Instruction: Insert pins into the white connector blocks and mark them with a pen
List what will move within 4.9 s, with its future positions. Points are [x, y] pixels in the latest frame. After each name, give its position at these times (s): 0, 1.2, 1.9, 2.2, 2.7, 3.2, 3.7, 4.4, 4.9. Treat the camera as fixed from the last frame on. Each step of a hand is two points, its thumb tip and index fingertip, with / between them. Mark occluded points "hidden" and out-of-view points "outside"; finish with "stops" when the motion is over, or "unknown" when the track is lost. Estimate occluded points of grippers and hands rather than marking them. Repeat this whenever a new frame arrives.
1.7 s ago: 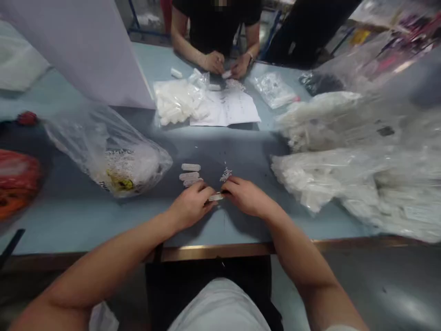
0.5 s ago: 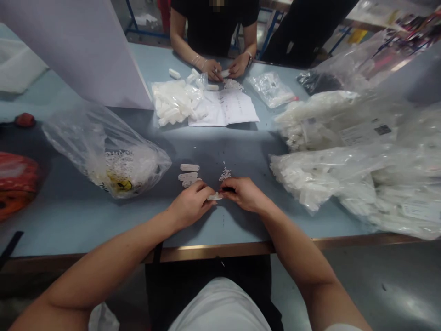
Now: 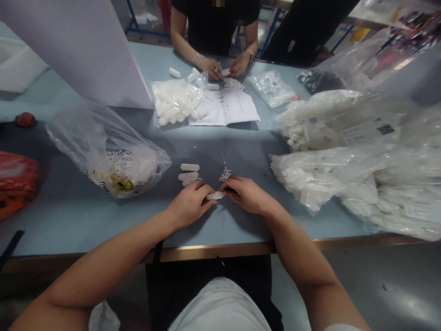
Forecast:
black pen-like tool: [229, 190] [231, 188] [244, 173] [237, 175] [237, 175] [240, 174] [227, 188] stops
right hand: [228, 192]/[221, 194] [222, 195]/[222, 195] [233, 175]/[233, 178] [232, 177]/[231, 177] [236, 177]/[234, 175] [233, 176]/[231, 177] [225, 190]/[218, 191] stops

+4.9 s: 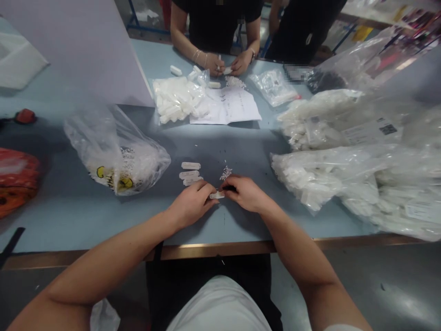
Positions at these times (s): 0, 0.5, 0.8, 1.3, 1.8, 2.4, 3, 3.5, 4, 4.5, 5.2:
black pen-like tool: [230, 188] [233, 185] [232, 186] [239, 176] [242, 175] [233, 187] [232, 189] [234, 185] [245, 170] [235, 173] [239, 181]
right hand: [225, 192]/[220, 191] [225, 189]/[224, 192] [224, 188]/[225, 190] [240, 178]/[232, 176] [240, 179]/[237, 176] [227, 190]/[222, 190] [225, 196]/[223, 197] [225, 192]/[225, 191] [241, 168]/[235, 169] [236, 172]/[232, 174] [231, 183]/[226, 182]

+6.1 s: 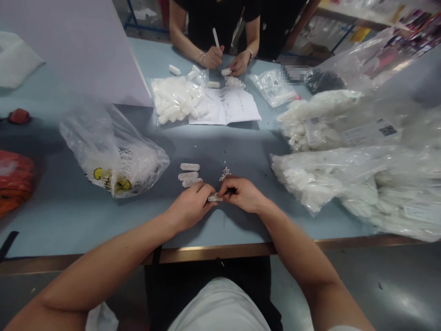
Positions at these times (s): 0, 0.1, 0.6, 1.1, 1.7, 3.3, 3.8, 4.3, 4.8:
black pen-like tool: [232, 190] [232, 190] [231, 191] [227, 188] [249, 172] [242, 170] [235, 176] [237, 178] [242, 175]
right hand: [223, 197]/[221, 200] [224, 197]/[222, 199] [225, 199]/[223, 200] [221, 199]/[218, 193] [236, 172]/[236, 173] [238, 171]/[235, 172] [233, 176]/[231, 178] [238, 181]/[235, 180] [241, 179]/[237, 176]

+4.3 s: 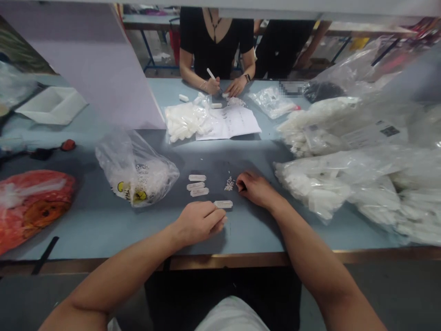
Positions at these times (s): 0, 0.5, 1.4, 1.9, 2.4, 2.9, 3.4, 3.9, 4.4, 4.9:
black pen-like tool: [242, 186] [246, 183] [239, 193] [233, 198] [237, 196] [248, 187] [245, 188] [241, 184] [242, 191] [235, 197]
left hand: [221, 218]/[222, 217] [221, 210]/[222, 198] [218, 205]/[217, 199] [218, 206]/[217, 200] [220, 207]/[220, 203] [218, 205]/[219, 201] stops
right hand: [243, 189]/[240, 188] [246, 187]/[242, 184] [232, 196]/[229, 196] [235, 197]/[226, 199] [230, 201]/[230, 200] [238, 193]/[238, 191] [242, 190]/[242, 190] [240, 183]/[240, 183] [237, 192]/[229, 192] [232, 197]/[227, 199]

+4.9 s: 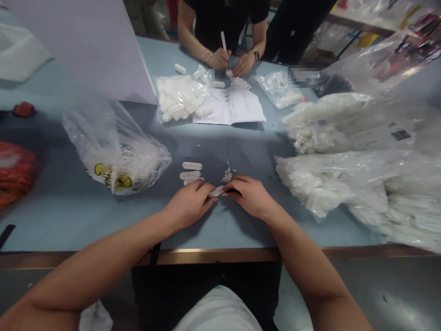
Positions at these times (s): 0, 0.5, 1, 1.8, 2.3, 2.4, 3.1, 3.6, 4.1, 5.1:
black pen-like tool: [232, 190] [230, 192] [234, 187] [236, 187] [237, 191] [237, 191] [235, 189] [247, 176] [241, 171] [230, 196]
right hand: [228, 191]/[223, 192] [231, 192]/[224, 194] [225, 194]/[223, 190] [227, 192]/[224, 191] [229, 193]/[226, 193] [229, 193]/[225, 194] [227, 195]/[226, 194] [234, 179]/[235, 179] [239, 172]/[235, 171] [233, 193]/[226, 195]

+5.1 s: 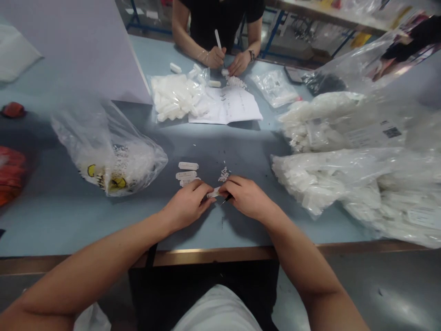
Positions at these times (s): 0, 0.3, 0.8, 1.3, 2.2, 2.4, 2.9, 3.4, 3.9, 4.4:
black pen-like tool: [227, 196] [228, 193] [229, 186] [238, 172] [233, 187] [232, 190] [232, 190] [231, 189] [230, 191] [226, 187]
right hand: [229, 193]/[223, 195] [231, 194]/[222, 195] [221, 191]/[221, 189] [238, 173]/[231, 171] [227, 189]/[221, 189] [225, 191]/[219, 192] [222, 193]/[218, 194] [225, 194]/[221, 195] [227, 195]/[221, 197] [220, 194]/[216, 191]

